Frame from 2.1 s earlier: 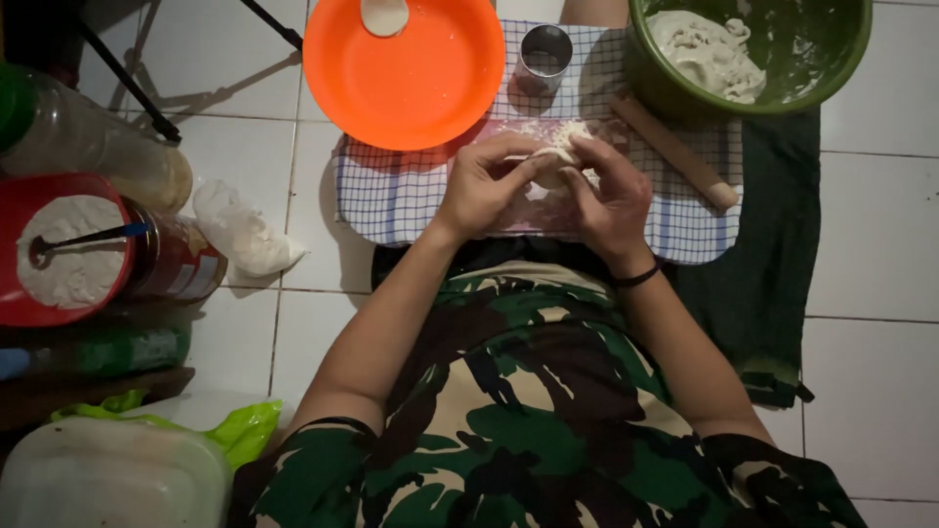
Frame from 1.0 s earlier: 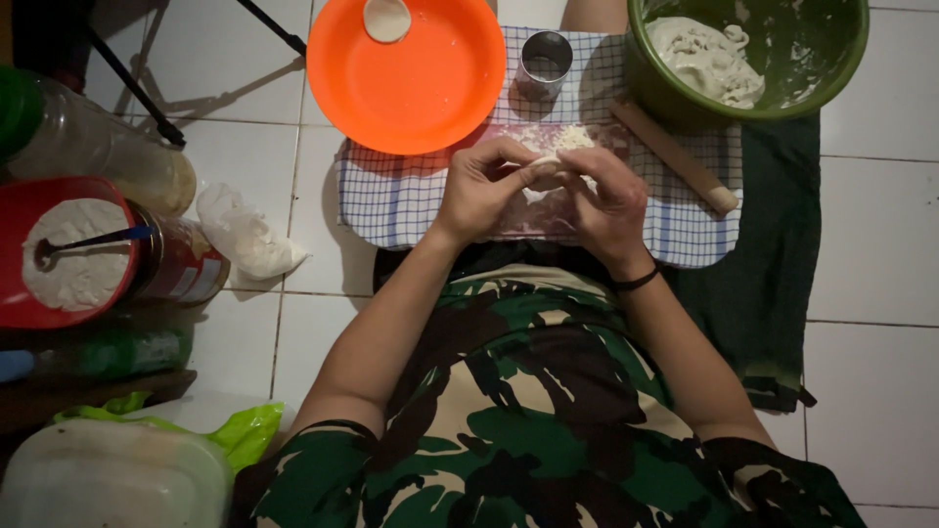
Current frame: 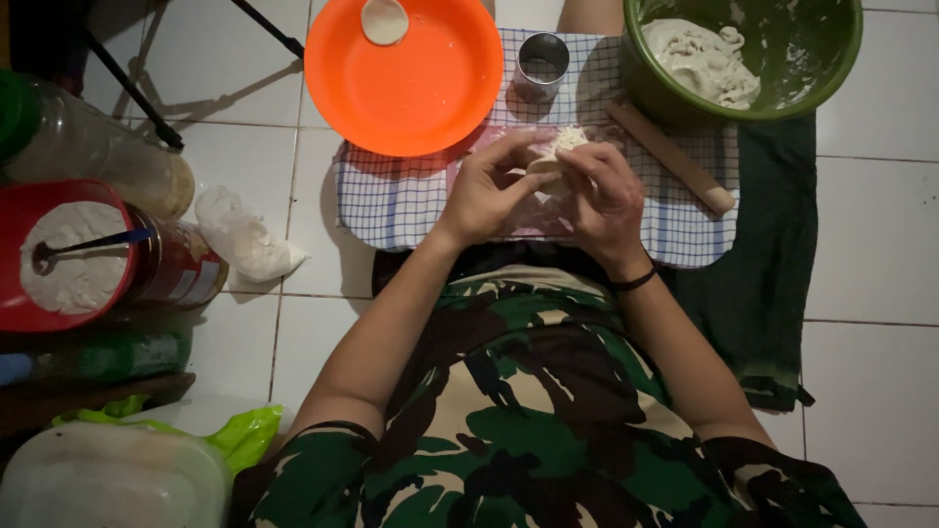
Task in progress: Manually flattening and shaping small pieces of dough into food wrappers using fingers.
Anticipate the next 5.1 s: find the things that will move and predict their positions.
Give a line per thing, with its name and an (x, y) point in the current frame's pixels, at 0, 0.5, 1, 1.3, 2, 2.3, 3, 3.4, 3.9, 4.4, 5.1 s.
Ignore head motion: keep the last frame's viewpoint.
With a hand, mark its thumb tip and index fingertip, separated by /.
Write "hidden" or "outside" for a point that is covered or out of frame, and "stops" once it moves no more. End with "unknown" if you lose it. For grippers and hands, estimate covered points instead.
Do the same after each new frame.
left hand: (555, 177)/(553, 132) (537, 159)/(538, 135) (552, 173)/(546, 143) (539, 157)/(539, 138) (548, 159)/(544, 136) (552, 166)/(548, 145) (538, 156)/(533, 147) (551, 175)/(549, 157) (552, 169)/(547, 144) (554, 173)/(550, 136) (559, 176)/(546, 127)
right hand: (563, 166)/(553, 152) (547, 175)/(557, 144) (570, 164)/(593, 119) (552, 172)/(565, 146) (550, 172)/(556, 148) (559, 166)/(552, 153) (548, 174)/(557, 156) (563, 164)/(565, 154) (561, 170)/(566, 152) (561, 163)/(565, 140) (564, 160)/(572, 137)

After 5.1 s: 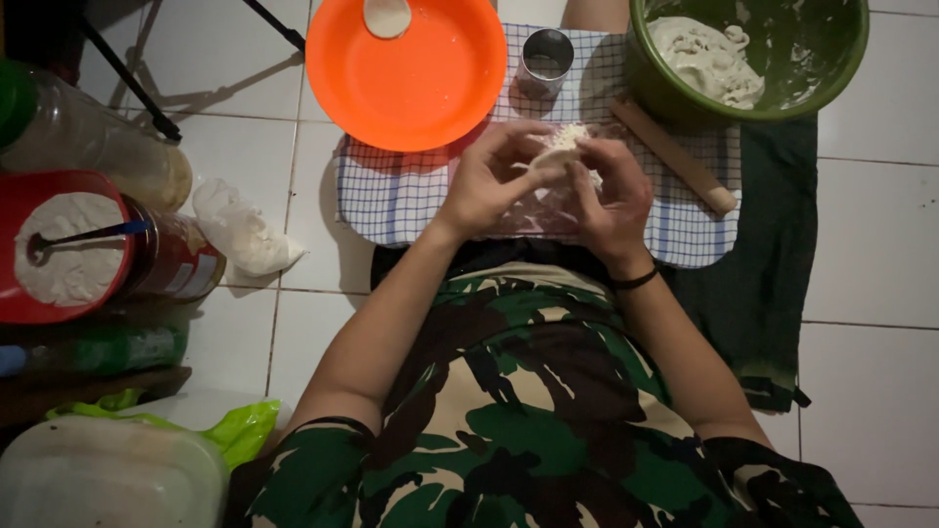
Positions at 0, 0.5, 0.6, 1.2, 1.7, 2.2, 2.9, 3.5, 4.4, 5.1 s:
left hand: (562, 175)/(550, 126) (545, 162)/(544, 138) (546, 157)/(540, 128) (558, 175)/(555, 131) (548, 171)/(544, 156) (559, 170)/(558, 142) (553, 170)/(550, 140) (549, 166)/(552, 148) stops
right hand: (567, 159)/(575, 136) (555, 175)/(575, 131) (554, 176)/(570, 135) (568, 164)/(564, 147) (560, 168)/(560, 152) (565, 165)/(560, 148) (558, 168)/(561, 149) (567, 162)/(565, 151) (556, 174)/(551, 148) (558, 168)/(562, 150)

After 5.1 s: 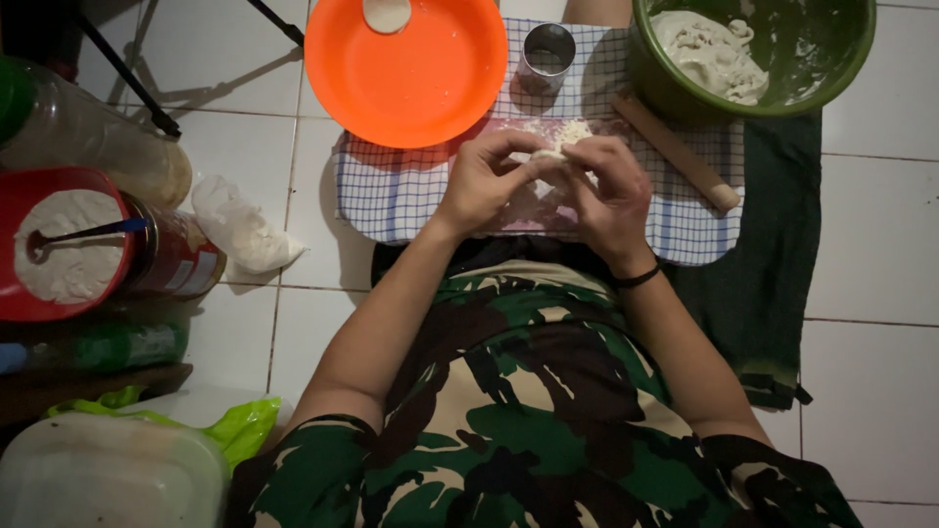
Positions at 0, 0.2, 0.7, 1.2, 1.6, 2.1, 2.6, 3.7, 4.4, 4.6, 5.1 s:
right hand: (558, 163)/(562, 144) (556, 161)/(562, 144) (552, 166)/(571, 127) (571, 155)/(575, 137) (554, 170)/(562, 134) (542, 180)/(555, 139) (565, 164)/(586, 131) (564, 161)/(566, 158) (555, 168)/(562, 160) (549, 173)/(556, 162) (558, 162)/(563, 154)

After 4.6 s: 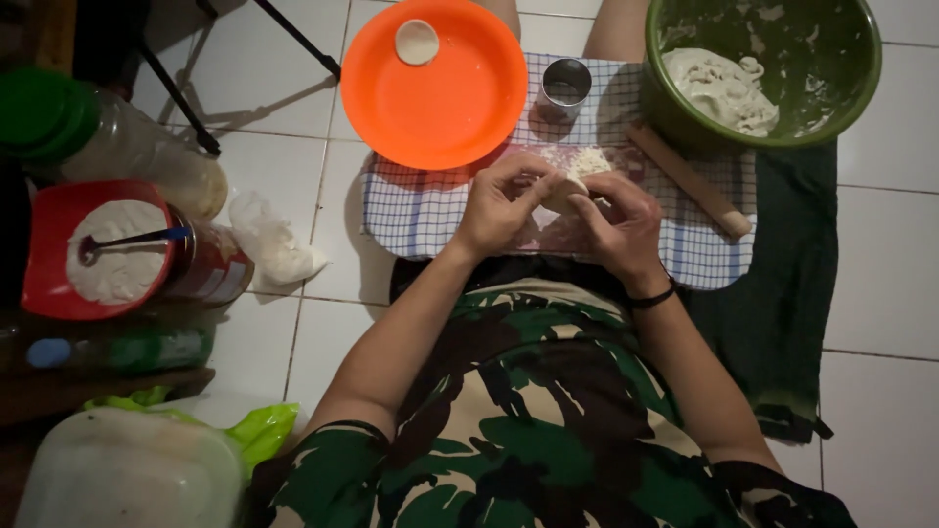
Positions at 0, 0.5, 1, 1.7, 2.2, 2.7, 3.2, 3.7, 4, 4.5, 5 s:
left hand: (561, 178)/(563, 174) (562, 186)/(561, 161) (567, 192)/(568, 162) (560, 188)/(568, 170) (544, 221)/(547, 208) (538, 219)/(538, 215) (540, 206)/(536, 194) (532, 216)/(540, 199) (542, 223)/(545, 214) (551, 202)/(556, 175) (566, 184)/(565, 166)
right hand: (567, 196)/(574, 186) (576, 187)/(581, 179) (579, 190)/(582, 186) (568, 184)/(580, 177) (582, 209)/(567, 214) (574, 228)/(565, 220) (578, 211)/(568, 201) (595, 211)/(580, 193) (580, 215)/(578, 212) (562, 211)/(567, 201) (568, 196)/(578, 177)

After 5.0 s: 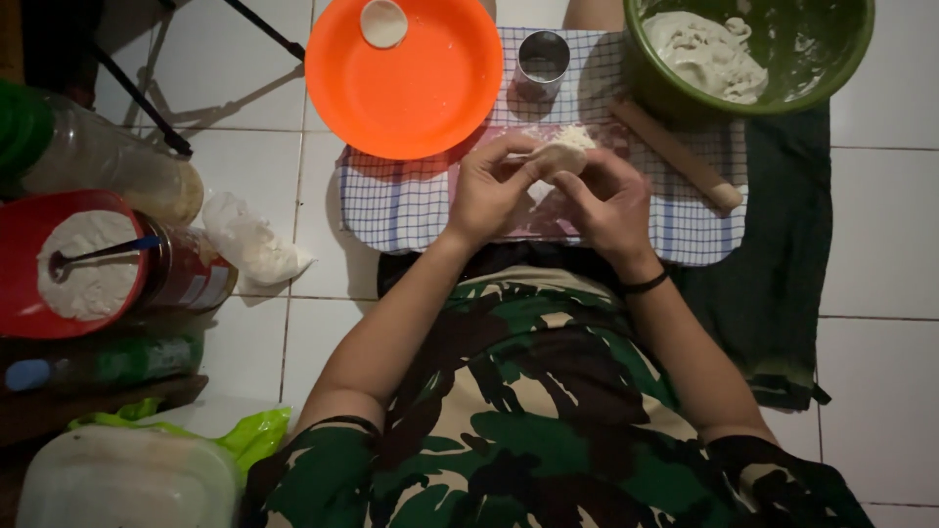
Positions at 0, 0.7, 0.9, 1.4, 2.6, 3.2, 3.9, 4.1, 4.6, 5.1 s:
small flattened white dough piece: (558, 160) (561, 162) (564, 158) (555, 165) (573, 154) (558, 152) (560, 154) (560, 159) (568, 146) (576, 149)
left hand: (550, 163)/(547, 144) (560, 168)/(559, 147) (555, 165)/(555, 148) (555, 165)/(555, 162) (555, 163)/(552, 145) (545, 152)/(538, 126) (547, 156)/(541, 136) (551, 161)/(547, 145) (556, 166)/(546, 133) (576, 169)/(553, 147)
right hand: (553, 176)/(562, 155) (557, 171)/(561, 153) (575, 159)/(586, 123) (545, 187)/(563, 137) (573, 161)/(574, 142) (575, 170)/(563, 155) (553, 170)/(564, 152) (559, 169)/(572, 152) (565, 161)/(573, 145) (575, 158)/(582, 143)

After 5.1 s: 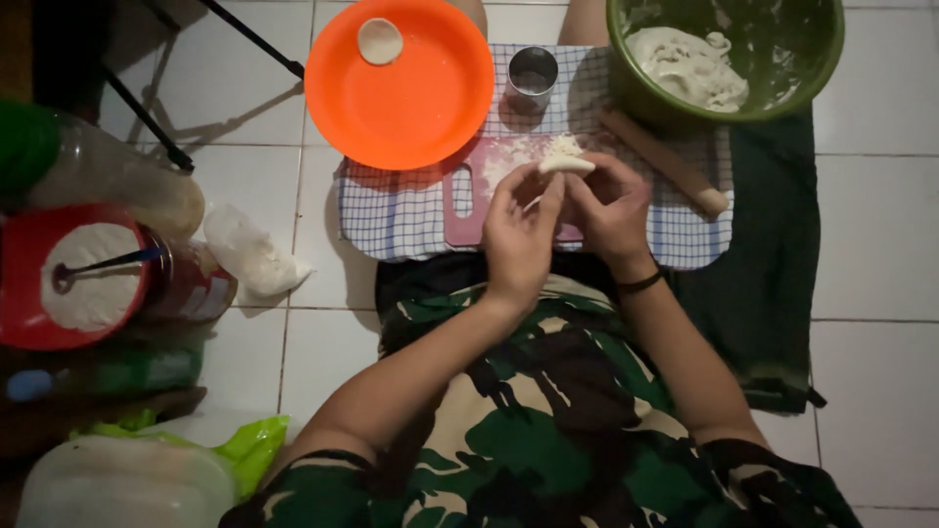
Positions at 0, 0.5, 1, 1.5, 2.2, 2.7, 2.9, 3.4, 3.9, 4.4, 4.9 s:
small flattened white dough piece: (565, 166) (558, 166) (548, 166) (546, 164) (539, 171) (545, 168) (537, 175) (542, 185) (539, 168) (535, 176) (544, 159)
left hand: (565, 186)/(543, 165) (543, 169)/(536, 153) (531, 164)/(536, 151) (543, 172)/(535, 151) (533, 164)/(533, 154) (554, 182)/(540, 136) (542, 166)/(537, 141) (550, 177)/(544, 146) (529, 158)/(530, 146) (544, 176)/(540, 166) (548, 167)/(539, 139)
right hand: (564, 174)/(571, 159) (567, 169)/(555, 178) (538, 181)/(554, 141) (555, 171)/(558, 148) (533, 183)/(546, 147) (549, 172)/(550, 160) (545, 173)/(543, 147) (554, 172)/(549, 169) (535, 183)/(542, 156) (540, 176)/(539, 164) (547, 175)/(558, 159)

